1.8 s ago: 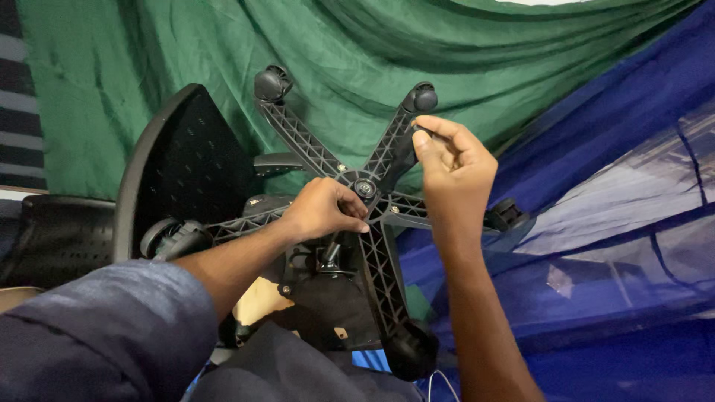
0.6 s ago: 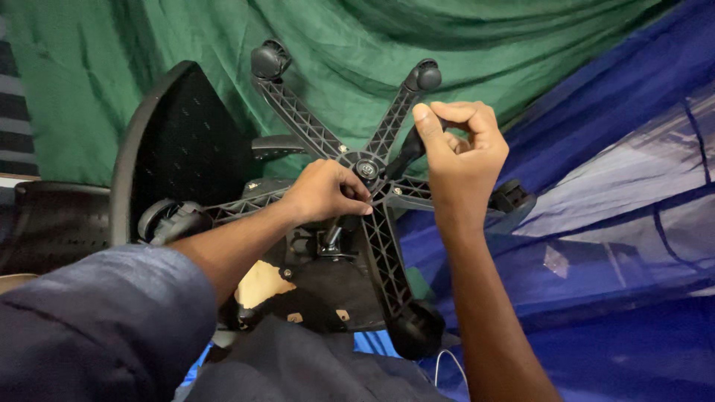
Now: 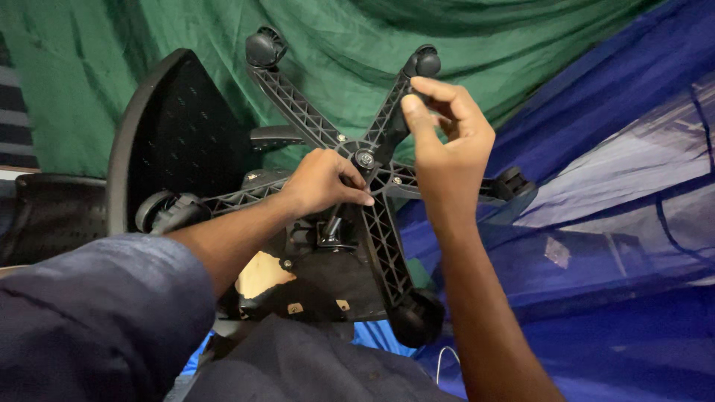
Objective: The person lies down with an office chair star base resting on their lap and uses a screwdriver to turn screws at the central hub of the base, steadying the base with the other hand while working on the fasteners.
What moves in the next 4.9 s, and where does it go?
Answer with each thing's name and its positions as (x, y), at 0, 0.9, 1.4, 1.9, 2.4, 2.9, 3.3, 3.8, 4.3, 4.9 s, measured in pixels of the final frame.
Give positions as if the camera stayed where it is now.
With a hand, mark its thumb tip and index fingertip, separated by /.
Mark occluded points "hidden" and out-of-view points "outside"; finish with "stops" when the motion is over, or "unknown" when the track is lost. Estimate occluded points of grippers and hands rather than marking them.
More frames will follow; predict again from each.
black-handled screwdriver: (391, 142) (401, 138) (407, 133) (406, 133) (399, 132) (405, 133) stops
right hand: (410, 101)/(413, 86) (420, 103)/(430, 88) (432, 94)/(440, 76) (433, 95)/(441, 78) (422, 96)/(426, 77) (429, 90)/(434, 77) (424, 89)/(428, 82) (429, 92)/(433, 86) (426, 95)/(438, 93) (426, 91)/(429, 88)

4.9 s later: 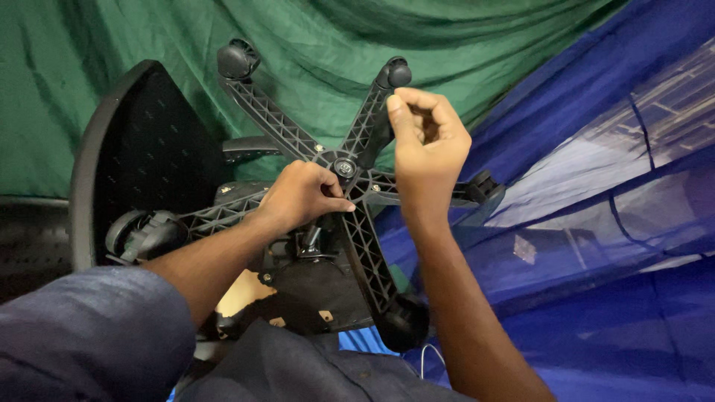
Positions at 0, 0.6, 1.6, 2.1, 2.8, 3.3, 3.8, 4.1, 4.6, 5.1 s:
left hand: (351, 209)/(337, 200) (349, 207)/(340, 196) (349, 206)/(342, 195) (341, 198)/(342, 194) (349, 205)/(348, 195) (349, 200)/(349, 192) (352, 207)/(348, 195) (350, 205)/(348, 196) (341, 159)/(343, 190) (283, 181)/(264, 170)

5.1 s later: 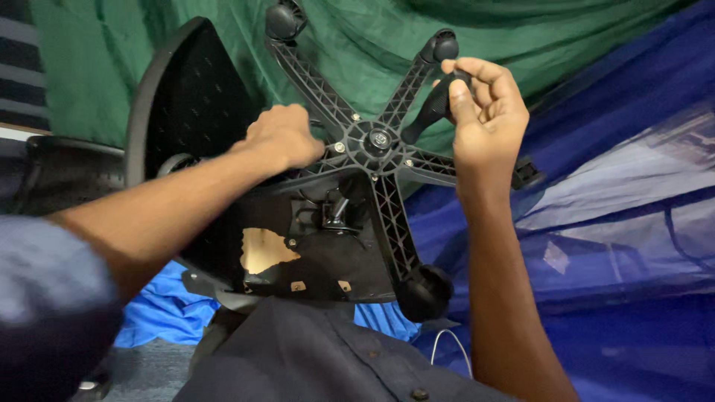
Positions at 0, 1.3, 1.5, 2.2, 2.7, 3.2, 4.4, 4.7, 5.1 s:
black-handled screwdriver: (422, 121) (440, 120) (441, 127) (429, 125) (433, 121) (424, 120) (446, 120) (450, 99) (429, 98)
black office chair star base with casters: (378, 141) (367, 129) (367, 129) (379, 138) (380, 142) (384, 139) (374, 127) (371, 133) (365, 136)
left hand: (316, 149)/(298, 135) (385, 207)/(356, 205) (370, 189)/(354, 174) (372, 178)/(379, 164) (367, 177)/(381, 166) (375, 182)/(382, 166) (376, 167)/(374, 150) (367, 127)/(364, 114) (364, 131)/(362, 122)
right hand: (455, 84)/(460, 63) (499, 81)/(517, 63) (493, 94)/(513, 77) (469, 89)/(498, 67) (466, 75)/(479, 71) (451, 76)/(464, 75) (476, 92)/(508, 81) (487, 78)/(520, 67) (458, 74)/(487, 61)

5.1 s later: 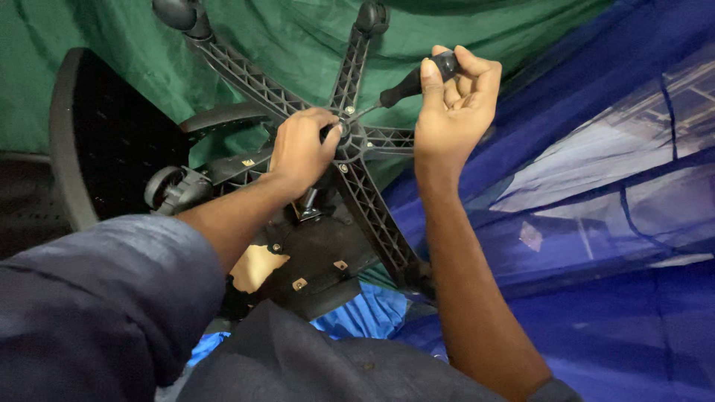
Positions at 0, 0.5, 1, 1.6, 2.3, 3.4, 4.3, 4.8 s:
black-handled screwdriver: (400, 92) (397, 80) (421, 98) (417, 103) (417, 80) (424, 94) (425, 126) (422, 116)
left hand: (339, 128)/(336, 120) (343, 140)/(339, 117) (349, 147)/(352, 121) (355, 146)/(357, 118) (349, 149)/(353, 118) (352, 154)/(349, 125) (356, 151)/(352, 122) (356, 148)/(344, 120)
right hand: (428, 66)/(456, 52) (425, 50)/(451, 29) (471, 69)/(487, 59) (459, 78)/(457, 75) (467, 44)/(477, 28) (473, 60)/(491, 48) (481, 108)/(492, 108) (470, 85)/(490, 90)

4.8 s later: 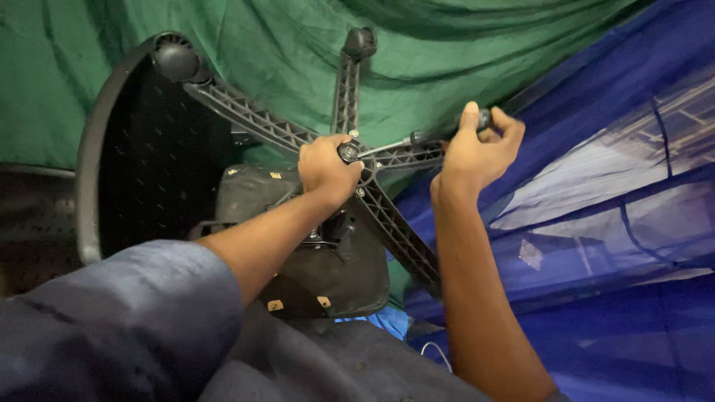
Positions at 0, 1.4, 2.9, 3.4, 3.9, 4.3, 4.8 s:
black-handled screwdriver: (425, 135) (427, 137) (428, 154) (429, 163) (424, 163) (437, 139) (412, 143)
left hand: (360, 165)/(348, 138) (359, 173)/(342, 144) (360, 171)/(344, 145) (363, 168)/(347, 143) (359, 169)/(344, 144) (353, 173)/(341, 143) (345, 167)/(348, 155)
right hand: (470, 107)/(490, 112) (459, 109)/(493, 108) (465, 137)/(492, 148) (469, 153)/(497, 165) (465, 155)/(491, 166) (479, 119)/(513, 120) (435, 124)/(464, 96)

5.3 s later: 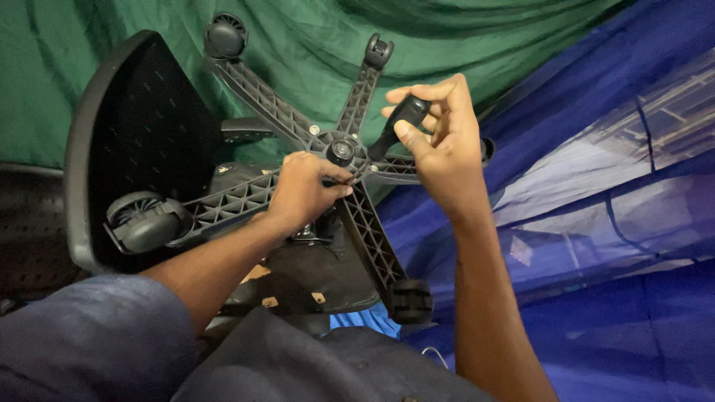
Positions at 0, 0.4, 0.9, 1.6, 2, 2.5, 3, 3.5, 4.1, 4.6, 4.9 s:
black-handled screwdriver: (385, 141) (391, 143) (394, 148) (391, 146) (395, 150) (403, 153) (409, 159) (409, 145) (440, 159) (419, 152) (419, 147)
black office chair star base with casters: (342, 152) (343, 153) (343, 152) (345, 152) (342, 153) (347, 158) (344, 156) (330, 146) (355, 160) stops
left hand: (350, 190)/(350, 179) (354, 192)/(350, 179) (352, 192)/(351, 182) (349, 200)/(342, 187) (344, 196)/(342, 186) (348, 206)/(347, 194) (348, 199)/(349, 190) (343, 195)/(334, 179) (369, 207)/(362, 194) (366, 208)/(359, 193) (366, 210)/(358, 199)
right hand: (398, 123)/(417, 94) (407, 98)/(420, 92) (418, 102)/(432, 105) (427, 102)/(446, 89) (431, 102)/(440, 102) (424, 105)/(431, 110) (434, 121)/(444, 125) (432, 112)/(441, 103) (469, 122)/(479, 119) (447, 128)/(463, 117) (451, 104)/(457, 99)

